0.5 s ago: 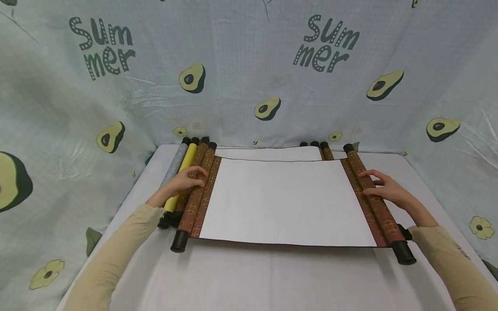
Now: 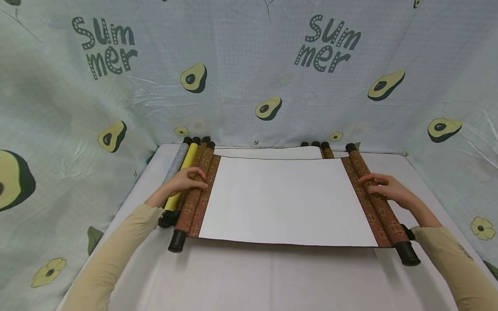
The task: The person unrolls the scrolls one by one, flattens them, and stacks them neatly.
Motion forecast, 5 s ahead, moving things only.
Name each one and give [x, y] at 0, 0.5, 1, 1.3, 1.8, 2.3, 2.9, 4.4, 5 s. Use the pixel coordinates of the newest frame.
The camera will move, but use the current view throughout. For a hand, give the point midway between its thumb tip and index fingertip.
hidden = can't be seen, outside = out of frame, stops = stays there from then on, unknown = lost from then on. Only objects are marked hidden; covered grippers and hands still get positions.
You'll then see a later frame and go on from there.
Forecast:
brown-edged scroll with white paper: [283, 199] [284, 196] [284, 194] [282, 192] [282, 186] [282, 183] stops
left hand: [203, 183] [199, 182] [199, 179] [198, 175] [199, 168] [198, 168] [200, 169] [206, 185] [206, 216]
right hand: [359, 185] [359, 186] [361, 181] [363, 180] [362, 178] [357, 175] [353, 176] [360, 199] [361, 220]

